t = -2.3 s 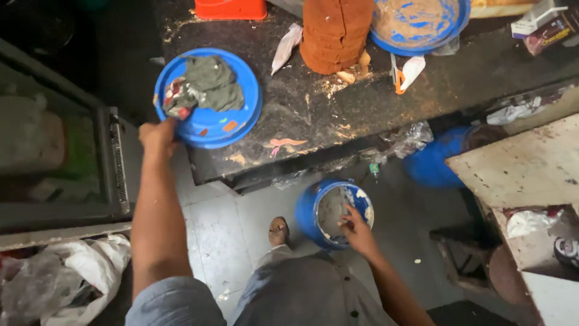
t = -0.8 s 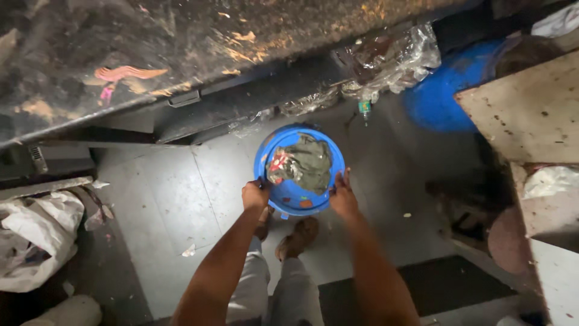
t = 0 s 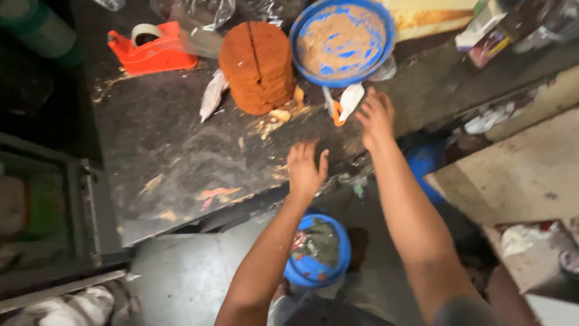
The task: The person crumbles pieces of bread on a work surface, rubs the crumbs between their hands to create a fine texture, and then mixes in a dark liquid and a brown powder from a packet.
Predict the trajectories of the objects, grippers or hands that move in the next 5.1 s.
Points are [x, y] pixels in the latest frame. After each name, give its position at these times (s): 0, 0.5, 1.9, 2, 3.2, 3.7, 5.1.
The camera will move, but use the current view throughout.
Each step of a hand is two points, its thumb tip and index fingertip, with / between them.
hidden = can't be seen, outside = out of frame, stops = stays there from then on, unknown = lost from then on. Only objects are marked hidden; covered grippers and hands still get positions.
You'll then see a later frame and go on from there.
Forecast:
blue plate with brown cream: [342, 41] [361, 24] outside outside outside hidden hidden
left hand: [326, 153]/[316, 138] [334, 147]/[310, 131] [334, 143]/[309, 130] [333, 143]/[308, 130] [412, 223]/[401, 193] [372, 241]/[375, 230] outside
right hand: [371, 95]/[375, 92] [385, 70]/[387, 62] [330, 68]/[332, 39] [326, 72]/[327, 44] [386, 204]/[353, 207] [375, 277]/[367, 243] outside

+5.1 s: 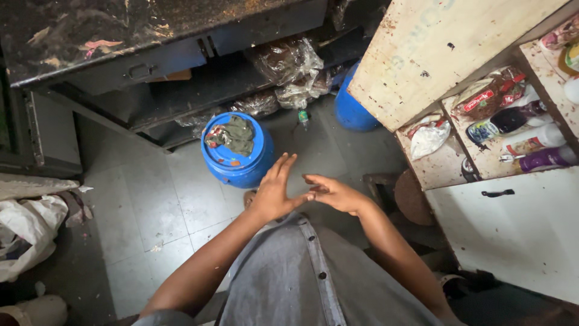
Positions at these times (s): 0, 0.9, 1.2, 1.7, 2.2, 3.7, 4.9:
left hand: [309, 198]/[292, 154] [318, 143]/[308, 129] [321, 111]/[317, 109] [312, 106]/[311, 103] [305, 103]/[304, 103] [310, 105]/[311, 98] [312, 104]/[313, 99]
right hand: [310, 196]/[305, 176] [334, 156]/[333, 146] [329, 130]/[331, 120] [309, 88]/[311, 80] [319, 93]/[320, 94] [316, 102]/[315, 101] [318, 106]/[317, 103]

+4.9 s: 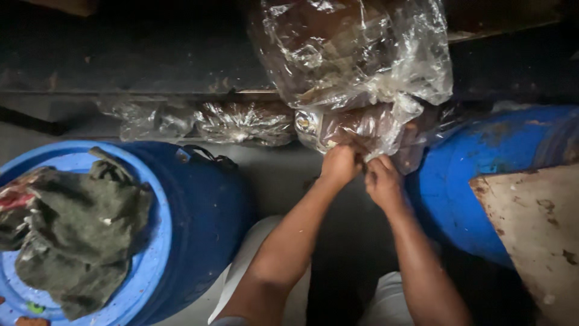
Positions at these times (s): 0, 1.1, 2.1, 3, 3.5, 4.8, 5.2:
clear plastic bag of bread: [357, 131] [360, 131] [360, 131] [360, 133] [362, 135] [368, 140] [364, 141]
left hand: [360, 161]/[364, 152] [374, 164]/[364, 155] [372, 152]/[369, 155] [375, 145]/[369, 146] [375, 131]/[366, 130] [398, 179]/[387, 142] [378, 165]/[376, 136]
right hand: [370, 171]/[371, 166] [382, 169]/[388, 174] [371, 175]/[374, 165] [352, 179]/[354, 170] [360, 181]/[366, 156] [392, 126]/[406, 102] [381, 152]/[403, 127]

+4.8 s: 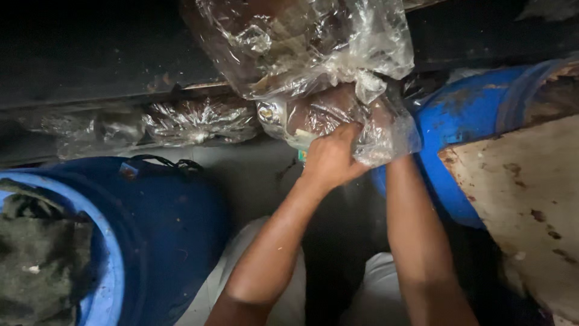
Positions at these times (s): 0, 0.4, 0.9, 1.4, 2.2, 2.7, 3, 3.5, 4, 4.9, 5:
clear plastic bag of bread: [337, 122] [333, 124] [351, 135] [351, 135] [351, 135] [351, 135] [351, 135] [351, 135] [339, 152] [314, 125] [313, 120]
left hand: [372, 158]/[356, 123] [351, 147]/[345, 117] [375, 235]/[378, 202] unknown
right hand: [359, 104]/[370, 78] [352, 132]/[371, 105] [431, 285]/[395, 241] unknown

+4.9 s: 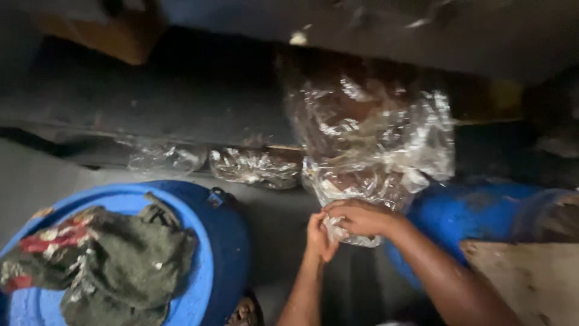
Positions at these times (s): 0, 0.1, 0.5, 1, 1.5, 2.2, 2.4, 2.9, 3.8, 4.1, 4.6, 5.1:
clear plastic bag of bread: [355, 197] [352, 191] [355, 191] [361, 195] [356, 201] [364, 196] [355, 186] [355, 186] hidden hidden hidden hidden
left hand: [323, 216]/[337, 208] [314, 215]/[323, 210] [343, 217]/[337, 208] [344, 222]/[338, 215] [342, 220]/[338, 211] [330, 205]/[323, 207] [326, 210]/[313, 199] outside/[418, 313] unknown
right hand: [340, 220]/[326, 215] [328, 218]/[325, 216] [331, 197]/[328, 197] [331, 202]/[335, 194] [357, 206]/[353, 188] [399, 212]/[403, 217] [363, 233]/[383, 213] [367, 196]/[382, 176] outside/[205, 314] outside unknown

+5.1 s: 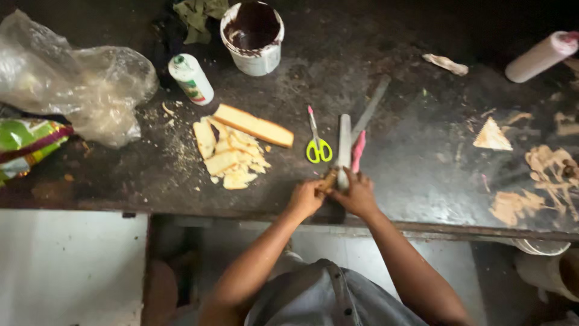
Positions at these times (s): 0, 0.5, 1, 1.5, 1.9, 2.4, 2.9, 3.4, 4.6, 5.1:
long slice of bread: [254, 126] [254, 126] [270, 124] [253, 135] [255, 126] [264, 140] [264, 143] hidden hidden hidden
pile of bread scraps: [231, 154] [231, 154] [231, 154] [231, 154] [246, 174] [247, 170] [247, 170] [245, 172] [245, 168] [248, 162]
long knife with wooden handle: [358, 129] [358, 116] stops
metal palette knife: [344, 150] [362, 139] stops
left hand: [326, 192]/[323, 176] [230, 156]/[200, 137] [207, 119]/[169, 99] [205, 96]/[169, 74] [244, 118]/[241, 108] [246, 112]/[252, 108] [247, 107]/[254, 103] [256, 123]/[252, 105] [250, 124]/[249, 113] [250, 100]/[255, 99]
right hand: [327, 193]/[344, 164] [324, 146]/[333, 118] [270, 129]/[275, 110] [241, 139]/[251, 121] [246, 124]/[252, 109] [260, 110]/[272, 93] [258, 105]/[272, 87] [254, 128]/[264, 106] [247, 127]/[258, 114] [252, 119]/[260, 105]

